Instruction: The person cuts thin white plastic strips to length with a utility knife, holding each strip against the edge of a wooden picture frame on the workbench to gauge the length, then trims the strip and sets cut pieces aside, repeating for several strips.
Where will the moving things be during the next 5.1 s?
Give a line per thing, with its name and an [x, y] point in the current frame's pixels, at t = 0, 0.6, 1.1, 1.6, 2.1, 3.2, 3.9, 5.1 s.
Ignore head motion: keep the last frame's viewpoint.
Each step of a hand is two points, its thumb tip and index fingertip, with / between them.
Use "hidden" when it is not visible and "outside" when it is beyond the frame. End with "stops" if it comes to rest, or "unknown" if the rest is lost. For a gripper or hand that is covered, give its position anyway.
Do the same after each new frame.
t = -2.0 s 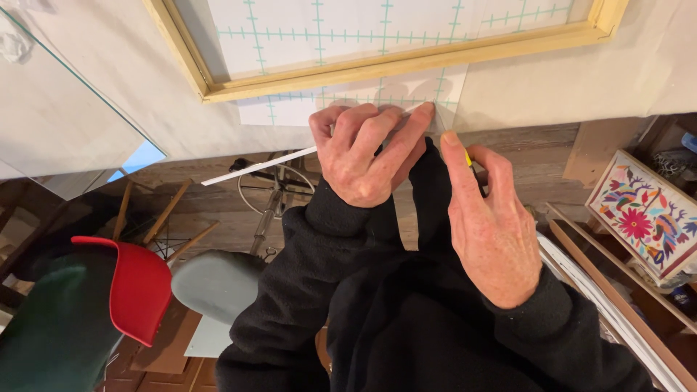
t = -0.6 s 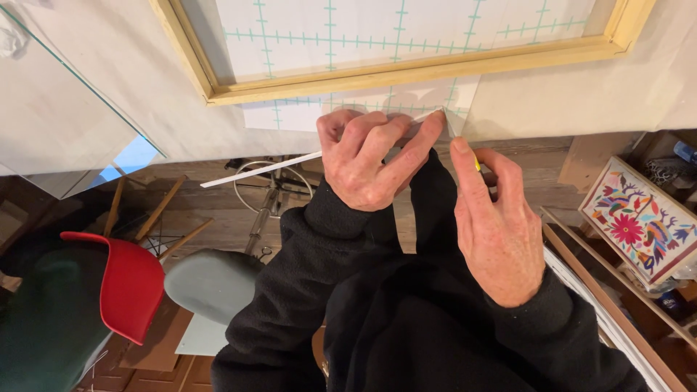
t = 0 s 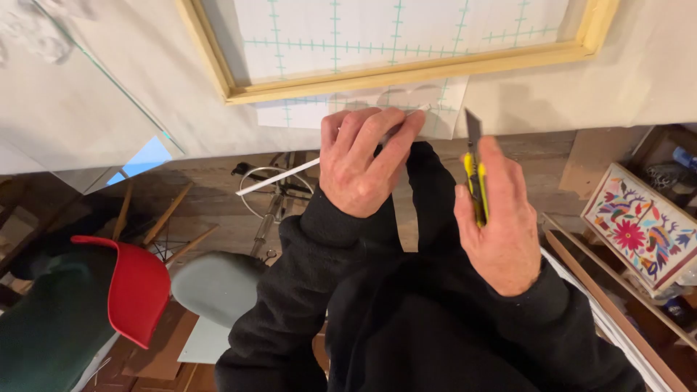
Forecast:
yellow and black utility knife: [476, 183] [643, 124] [606, 271] stops
short thin white plastic strip: [314, 163] [309, 184] [305, 213] [400, 185] [404, 88] [391, 87] [388, 86] [383, 89]
left hand: [402, 136]/[417, 113] [393, 147]/[392, 139] [396, 210]/[395, 201] [369, 232]/[360, 216] [253, 169]/[218, 144] [257, 138]/[251, 132] [255, 135]/[246, 128] [261, 134]/[250, 129]
right hand: [460, 188]/[487, 136] [623, 113]/[690, 37] [425, 229]/[417, 197] [481, 206]/[481, 193] [583, 93]/[585, 86] [536, 83]/[536, 65] [523, 100]/[527, 87] [513, 100]/[523, 90]

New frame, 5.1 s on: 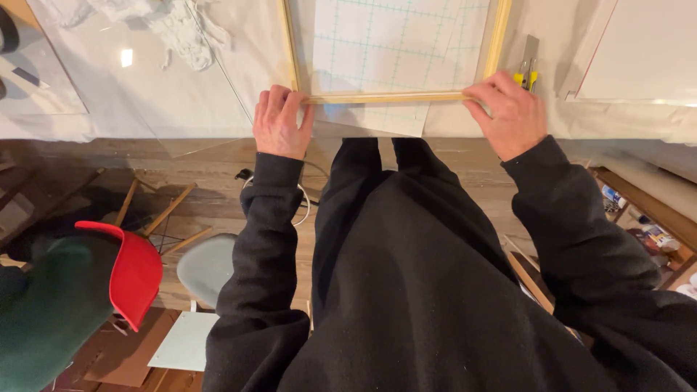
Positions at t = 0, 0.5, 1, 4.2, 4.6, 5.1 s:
left hand: [307, 106]/[303, 100] [375, 138]/[372, 122] [399, 119]/[385, 104] outside unknown
right hand: [465, 103]/[471, 98] [459, 47]/[472, 35] unknown

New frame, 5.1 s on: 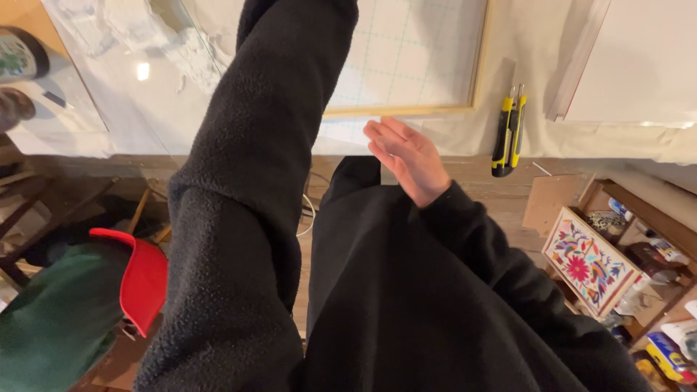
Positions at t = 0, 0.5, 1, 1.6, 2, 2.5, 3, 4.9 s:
right hand: [388, 138]/[387, 119] [409, 132]/[414, 126] [398, 133]/[403, 133] [370, 156]/[363, 132] [361, 174]/[359, 163] outside outside unknown

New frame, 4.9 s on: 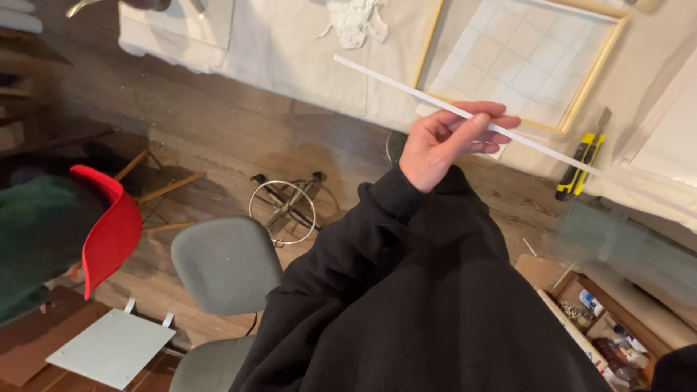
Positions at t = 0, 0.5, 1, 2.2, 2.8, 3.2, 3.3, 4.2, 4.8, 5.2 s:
long thin white plastic strip: [512, 135] [533, 195] [572, 258] [492, 248] [503, 231] [534, 224] [541, 223] [575, 171] [548, 231] [555, 215]
left hand: [475, 118]/[498, 108] [451, 187]/[472, 171] [567, 272]/[581, 242] [373, 256]/[403, 244] [398, 298]/[447, 279] [282, 258]/[315, 217] [274, 266]/[316, 220] [555, 213]/[565, 166] [526, 231]/[539, 220] [530, 243]/[558, 240]

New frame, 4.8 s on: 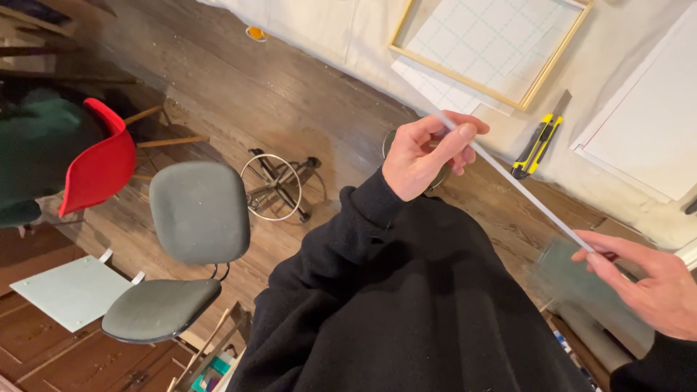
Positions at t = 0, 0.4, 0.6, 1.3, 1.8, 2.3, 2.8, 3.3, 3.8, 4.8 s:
long thin white plastic strip: [501, 171] [518, 172] [523, 171] [522, 175] [511, 143] [523, 97] [520, 96] [525, 105] [526, 105] [522, 102]
left hand: [465, 131]/[483, 129] [461, 131]/[495, 145] [466, 131]/[496, 152] [461, 109]/[476, 132] [432, 91]/[444, 86] [419, 53]/[417, 45] [409, 61]/[412, 52] [404, 64]/[407, 52] [407, 66]/[403, 60] [407, 59]/[405, 54]
right hand: [588, 262]/[578, 236] [631, 257]/[626, 234] [638, 245]/[650, 230] [644, 260]/[624, 244] [646, 216]/[635, 205] [617, 150]/[614, 142] [597, 136]/[594, 129] [590, 143]/[588, 136] [578, 132]/[579, 123] [530, 118]/[532, 115]

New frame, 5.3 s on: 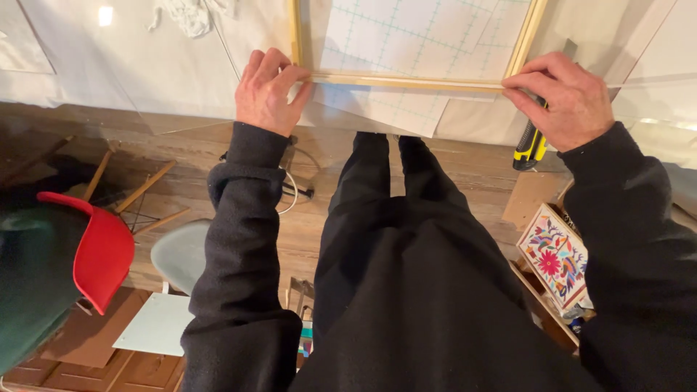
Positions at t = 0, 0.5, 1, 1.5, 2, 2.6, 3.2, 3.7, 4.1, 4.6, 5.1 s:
yellow and black utility knife: [534, 139] [534, 139] [534, 139] [534, 139] [574, 186] [571, 187] [566, 189] [528, 166] [524, 164] stops
long thin white plastic strip: [490, 83] [493, 81] [498, 86] [510, 86] [517, 88] [515, 89] [518, 88] [519, 94] stops
left hand: [306, 80]/[302, 78] [311, 84]/[301, 80] [482, 90]/[485, 83] [478, 87]/[484, 86] [471, 84]/[489, 83] [473, 82]/[495, 84] [476, 85]/[501, 82] [478, 91]/[497, 90] [477, 94]/[502, 89] [474, 89]/[496, 86] [473, 95]/[498, 90]
right hand: [508, 94]/[512, 87] [507, 94]/[510, 85] [507, 96]/[511, 85] [540, 126]/[569, 117] [558, 200]/[587, 173] [685, 206]/[694, 186] [540, 181]/[565, 168] [501, 156]/[526, 142] [493, 155]/[523, 137] stops

